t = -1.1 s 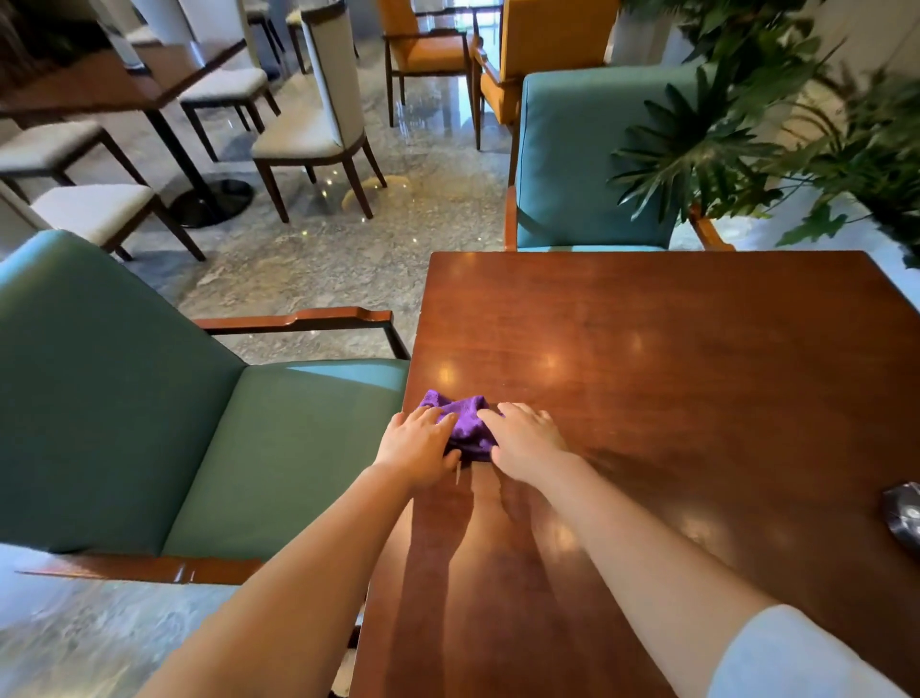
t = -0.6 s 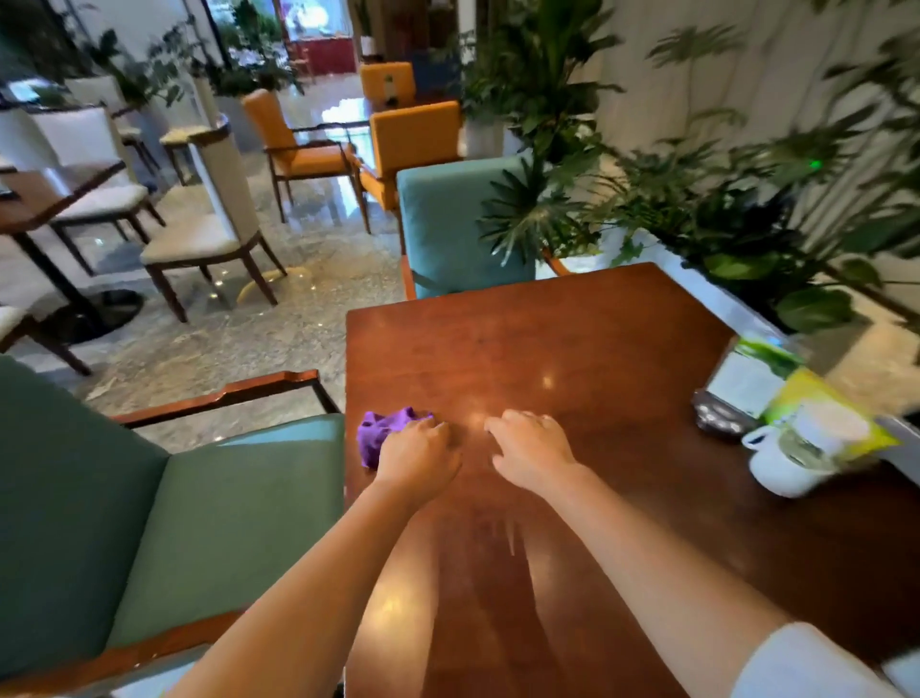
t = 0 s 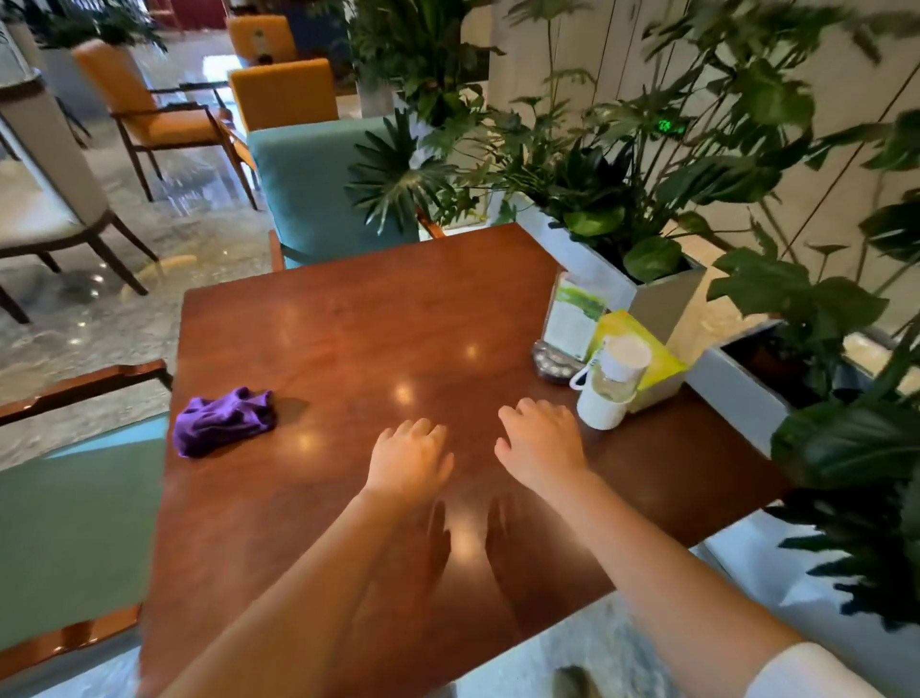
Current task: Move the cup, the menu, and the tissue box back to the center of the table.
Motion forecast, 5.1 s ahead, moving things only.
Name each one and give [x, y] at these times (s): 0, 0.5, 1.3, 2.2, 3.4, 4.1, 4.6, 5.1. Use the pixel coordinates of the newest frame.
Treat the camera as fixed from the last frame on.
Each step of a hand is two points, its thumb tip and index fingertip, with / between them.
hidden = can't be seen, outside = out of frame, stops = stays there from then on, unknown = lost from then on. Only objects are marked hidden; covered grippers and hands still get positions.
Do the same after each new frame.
white lidded cup: [611, 384] [611, 384] [570, 381] [379, 366] stops
acrylic menu stand with black base: [569, 331] [569, 331] [569, 331] [569, 331] [569, 331] [564, 332] [509, 358] [495, 354]
left hand: [456, 442]/[444, 430] [537, 438]/[515, 420] [527, 491]/[498, 459] stops
right hand: [507, 429]/[512, 418] [615, 386]/[605, 352] [578, 387]/[553, 360] [373, 358]/[350, 347] [455, 358]/[442, 340] [594, 297]/[571, 267] [536, 312]/[512, 302] [504, 310]/[494, 308]

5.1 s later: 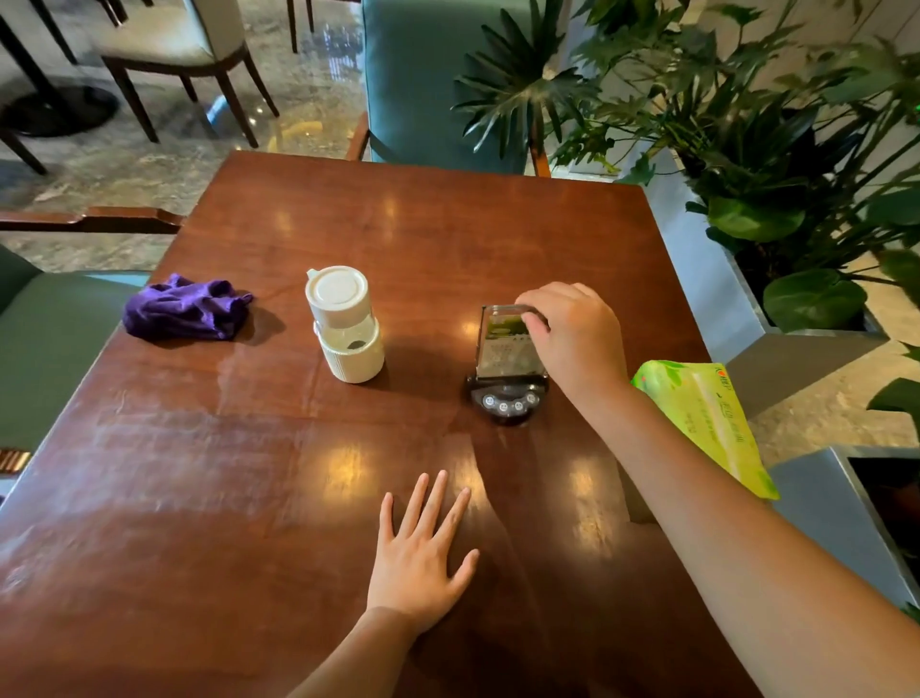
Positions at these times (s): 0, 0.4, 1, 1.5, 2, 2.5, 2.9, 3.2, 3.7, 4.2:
acrylic menu stand with black base: [509, 360] [431, 330] [424, 320] stops
yellow-green tissue pack: [704, 429] [704, 429] [704, 429] [704, 429] [704, 429] [686, 432] [619, 433] [599, 416] [546, 363] [532, 355]
right hand: [532, 312]/[519, 303] [447, 270]/[431, 268] [427, 259]/[415, 253] [429, 266]/[416, 243] [617, 435]/[644, 381] [640, 458]/[661, 392] [609, 484]/[605, 385] [586, 456]/[585, 377] [549, 399]/[529, 330] [539, 392]/[513, 322]

